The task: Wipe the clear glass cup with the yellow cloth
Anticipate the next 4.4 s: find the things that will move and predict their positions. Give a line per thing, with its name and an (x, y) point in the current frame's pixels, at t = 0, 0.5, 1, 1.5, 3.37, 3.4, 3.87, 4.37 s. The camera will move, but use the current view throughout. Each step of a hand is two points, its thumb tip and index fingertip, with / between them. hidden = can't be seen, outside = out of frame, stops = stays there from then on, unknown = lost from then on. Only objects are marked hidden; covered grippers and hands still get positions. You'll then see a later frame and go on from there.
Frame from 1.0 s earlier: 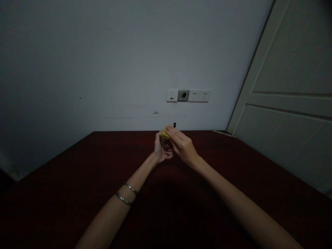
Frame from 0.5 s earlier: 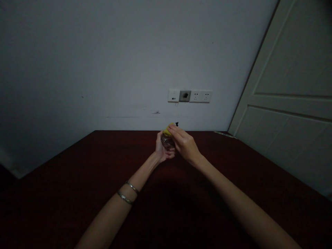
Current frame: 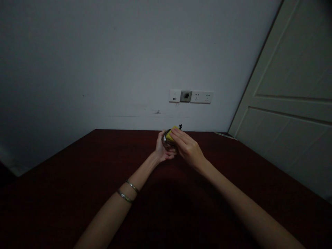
clear glass cup: (168, 140) (169, 143) (167, 140) (165, 136) (173, 143) stops
yellow cloth: (171, 134) (169, 135) (167, 131) (168, 129) hidden hidden (177, 141) (180, 142)
left hand: (163, 130)/(171, 144) (165, 131)/(171, 147) (161, 130)/(171, 143) (157, 130)/(168, 141) (177, 156)/(173, 139) (177, 155)/(172, 139) (179, 155)/(172, 135) (178, 151)/(172, 136)
right hand: (178, 143)/(169, 134) (174, 144)/(167, 134) (171, 141)/(163, 131) (171, 138)/(164, 128) unknown

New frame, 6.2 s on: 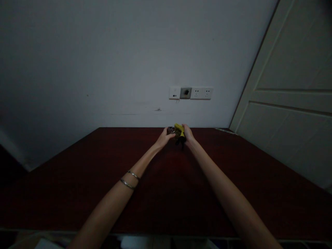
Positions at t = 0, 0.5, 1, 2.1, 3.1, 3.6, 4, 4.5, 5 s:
left hand: (176, 134)/(174, 129) (177, 135)/(173, 128) (177, 132)/(172, 126) (176, 129)/(169, 121) (173, 131)/(168, 123) (175, 133)/(171, 126) (173, 131)/(166, 122) (176, 135)/(171, 125) (173, 131)/(168, 124)
right hand: (182, 125)/(177, 126) (181, 122)/(176, 123) (182, 120)/(177, 121) (184, 119)/(178, 120) (181, 119)/(177, 121) (180, 120)/(175, 123) stops

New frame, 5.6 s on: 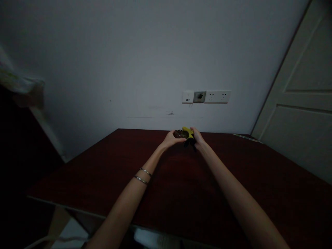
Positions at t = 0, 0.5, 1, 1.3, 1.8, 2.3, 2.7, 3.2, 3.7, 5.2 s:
clear glass cup: (181, 134) (177, 135) (178, 137) (175, 141) (174, 146) (172, 145) (171, 145) (175, 146) (175, 145) (172, 143)
yellow cloth: (189, 133) (185, 135) (194, 135) (185, 129) (173, 142) (174, 141) (176, 147) (182, 132) (177, 139) (185, 143)
left hand: (186, 140)/(182, 133) (183, 139)/(175, 132) (170, 131)/(178, 136) (170, 134)/(180, 138) (169, 137)/(179, 143) (168, 138)/(178, 144) (167, 138)/(173, 142) (171, 140)/(182, 144) (170, 139)/(181, 143) (168, 138)/(177, 139)
right hand: (189, 129)/(186, 130) (185, 130)/(183, 131) (193, 131)/(191, 130) (183, 132)/(181, 127) (179, 147)/(170, 143) (179, 149)/(172, 143) (174, 147)/(173, 149) (181, 132)/(176, 128) (183, 143)/(174, 138) (195, 148)/(181, 143)

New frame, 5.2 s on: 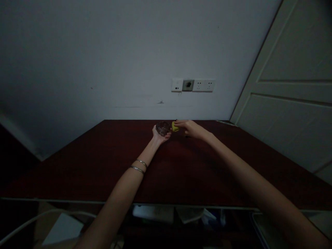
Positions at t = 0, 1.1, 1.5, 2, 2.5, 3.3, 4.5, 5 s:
clear glass cup: (163, 129) (169, 131) (171, 130) (176, 125) (190, 125) (221, 139) (220, 142) (220, 142)
yellow cloth: (175, 127) (182, 142) stops
left hand: (159, 125)/(167, 124) (163, 126)/(173, 127) (165, 124)/(175, 128) (168, 131)/(171, 122) (188, 131)/(190, 121) (223, 144)/(219, 135) (221, 146)/(217, 138) (221, 146)/(216, 138)
right hand: (185, 131)/(172, 127) (168, 137)/(172, 120) (169, 135)/(174, 121) (173, 131)/(176, 118) (190, 132)/(191, 116) (224, 146)/(221, 130) (222, 148)/(218, 133) (222, 148)/(218, 133)

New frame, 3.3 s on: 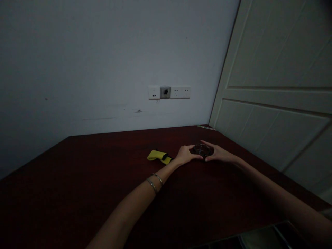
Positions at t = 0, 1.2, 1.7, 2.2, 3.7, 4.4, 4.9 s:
left hand: (203, 159)/(199, 147) (202, 160)/(197, 150) (201, 160)/(197, 150) (201, 160)/(196, 150) (164, 143)/(155, 140) (135, 154)/(128, 149) unknown
right hand: (205, 159)/(200, 140) (203, 161)/(198, 143) (203, 162)/(198, 143) (203, 162)/(198, 143) (187, 136)/(186, 130) (166, 148)/(166, 145) (166, 150)/(167, 146)

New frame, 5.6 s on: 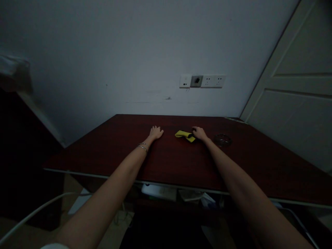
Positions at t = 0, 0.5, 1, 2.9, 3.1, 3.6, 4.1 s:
clear glass cup: (222, 140) (222, 140) (222, 140) (173, 119) (158, 120) (145, 125) (142, 128)
left hand: (162, 131)/(160, 128) (182, 125)/(177, 121) (215, 144)/(208, 130) (171, 126)/(173, 120) (155, 127)/(158, 120) (141, 131)/(144, 125) (138, 134)/(141, 128)
right hand: (190, 129)/(191, 126) (214, 115)/(215, 104) (228, 140)/(231, 123) (173, 124)/(178, 110) (158, 126)/(163, 111) (144, 131)/(150, 116) (142, 133)/(147, 118)

